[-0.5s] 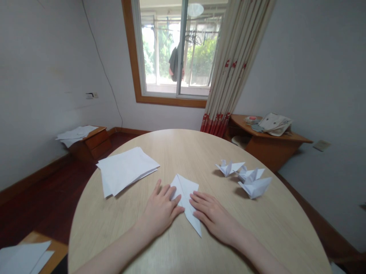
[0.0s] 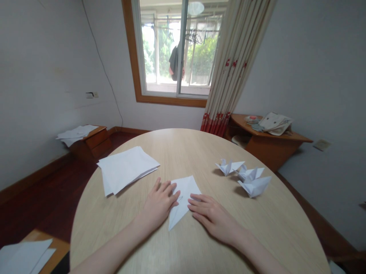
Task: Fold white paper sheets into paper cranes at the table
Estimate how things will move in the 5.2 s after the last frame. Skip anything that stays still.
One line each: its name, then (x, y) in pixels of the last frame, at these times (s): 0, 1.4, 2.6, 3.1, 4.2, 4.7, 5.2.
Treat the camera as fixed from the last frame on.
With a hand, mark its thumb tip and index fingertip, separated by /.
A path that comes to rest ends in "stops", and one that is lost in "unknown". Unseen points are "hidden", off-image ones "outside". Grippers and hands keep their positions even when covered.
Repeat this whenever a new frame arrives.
white paper folded into a diamond: (182, 198) (190, 202) (191, 206) (191, 206) (192, 207) (191, 207) (189, 206)
left hand: (176, 201)/(180, 194) (184, 218)/(187, 210) (186, 209)/(188, 211) (184, 208)/(188, 206) (184, 212)/(186, 206) (180, 216)/(189, 207) (177, 212)/(186, 215)
right hand: (194, 214)/(185, 209) (193, 215)/(185, 212) (193, 207)/(190, 210) (193, 205)/(189, 208) (199, 203)/(185, 201) (199, 204)/(187, 202) (196, 212)/(184, 206)

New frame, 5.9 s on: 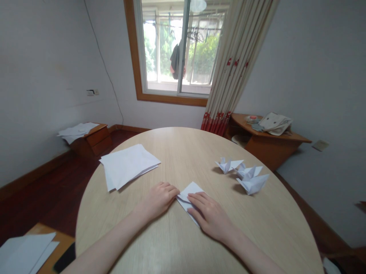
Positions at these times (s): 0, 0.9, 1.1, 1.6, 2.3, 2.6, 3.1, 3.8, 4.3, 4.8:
white paper folded into a diamond: (191, 200) (194, 195) (190, 193) (192, 194) (189, 210) (188, 210) (187, 211) (187, 211) (189, 207) (189, 207)
left hand: (175, 194)/(179, 196) (178, 190)/(183, 179) (174, 185)/(176, 174) (185, 196)/(186, 198) (184, 191)/(179, 200) (181, 196)/(179, 199) (178, 197)/(182, 196) (177, 205)/(184, 208) (185, 216)/(189, 198) (186, 233)/(192, 196)
right hand: (190, 209)/(184, 200) (195, 202)/(188, 201) (198, 200)/(190, 199) (199, 200)/(191, 202) (196, 198)/(195, 206) (194, 199)/(195, 205) (198, 201)/(191, 196) (194, 210)/(183, 206) (193, 222)/(186, 197) (194, 239)/(186, 197)

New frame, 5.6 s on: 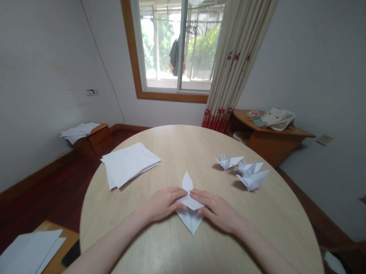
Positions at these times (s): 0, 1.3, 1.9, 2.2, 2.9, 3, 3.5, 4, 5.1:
white paper folded into a diamond: (190, 203) (191, 206) (189, 206) (188, 204) (188, 201) (188, 201) (188, 199) (190, 198) (190, 196)
left hand: (186, 207)/(189, 195) (178, 193)/(187, 188) (180, 202)/(187, 205) (181, 205)/(187, 205) (179, 202)/(179, 203) (179, 202)/(178, 203) (179, 201)/(179, 201) (180, 200)/(186, 198) (188, 209)/(184, 203)
right hand: (194, 210)/(188, 195) (199, 195)/(191, 182) (196, 199)/(187, 193) (195, 201)/(187, 201) (196, 198)/(193, 205) (196, 199)/(193, 205) (200, 203)/(195, 209) (197, 207)/(199, 212) (195, 201)/(193, 206)

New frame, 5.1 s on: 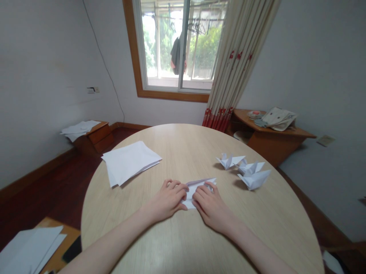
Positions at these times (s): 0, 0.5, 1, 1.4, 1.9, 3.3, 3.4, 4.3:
left hand: (188, 207)/(185, 201) (185, 202)/(186, 200) (183, 197)/(187, 196) (179, 193)/(188, 194) (182, 197)/(186, 199) (180, 201)/(180, 202) (178, 200)/(179, 203) (178, 195)/(188, 184)
right hand: (195, 200)/(194, 204) (197, 199)/(193, 201) (202, 199)/(189, 193) (201, 198)/(190, 194) (199, 199)/(189, 197) (202, 202)/(192, 197) (202, 202)/(192, 200) (199, 197)/(191, 185)

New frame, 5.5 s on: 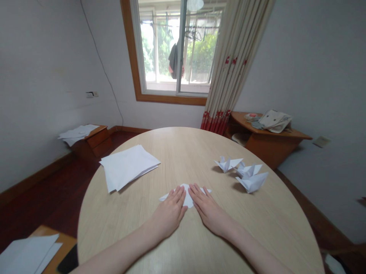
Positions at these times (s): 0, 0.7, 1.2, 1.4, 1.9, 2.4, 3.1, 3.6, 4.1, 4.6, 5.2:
white paper folded into a diamond: (187, 196) (189, 197) (189, 198) (189, 198) (189, 198) (190, 198) (187, 195) (187, 199) (185, 203) (185, 200) (187, 199)
left hand: (185, 207)/(188, 192) (187, 206)/(190, 201) (187, 203)/(188, 204) (186, 201)/(189, 202) (185, 202)/(189, 195) (185, 204)/(189, 200) (184, 205)/(193, 202) (184, 205)/(186, 199) (190, 208)/(182, 197) (183, 203)/(183, 197) (177, 199)/(186, 198)
right hand: (196, 203)/(185, 190) (194, 205)/(188, 194) (194, 201)/(191, 201) (195, 199)/(191, 200) (193, 199)/(192, 199) (195, 199)/(191, 199) (194, 200)/(186, 193) (193, 203)/(185, 198) (193, 206)/(184, 204) (194, 206)/(185, 207) (194, 212)/(185, 216)

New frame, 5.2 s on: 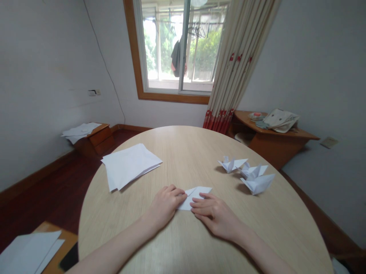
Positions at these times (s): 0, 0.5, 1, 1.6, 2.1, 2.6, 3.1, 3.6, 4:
left hand: (179, 199)/(188, 199) (177, 200)/(190, 201) (184, 200)/(189, 202) (188, 206)/(189, 204) (188, 203)/(190, 203) (189, 205)/(191, 203) (189, 205)/(193, 205) (189, 207)/(192, 207) (189, 203)/(192, 206)
right hand: (196, 213)/(188, 217) (194, 209)/(187, 212) (194, 206)/(191, 210) (196, 203)/(193, 208) (196, 202)/(193, 203) (198, 201)/(193, 201) (198, 201)/(191, 204) (195, 207)/(192, 206) (195, 203)/(191, 206)

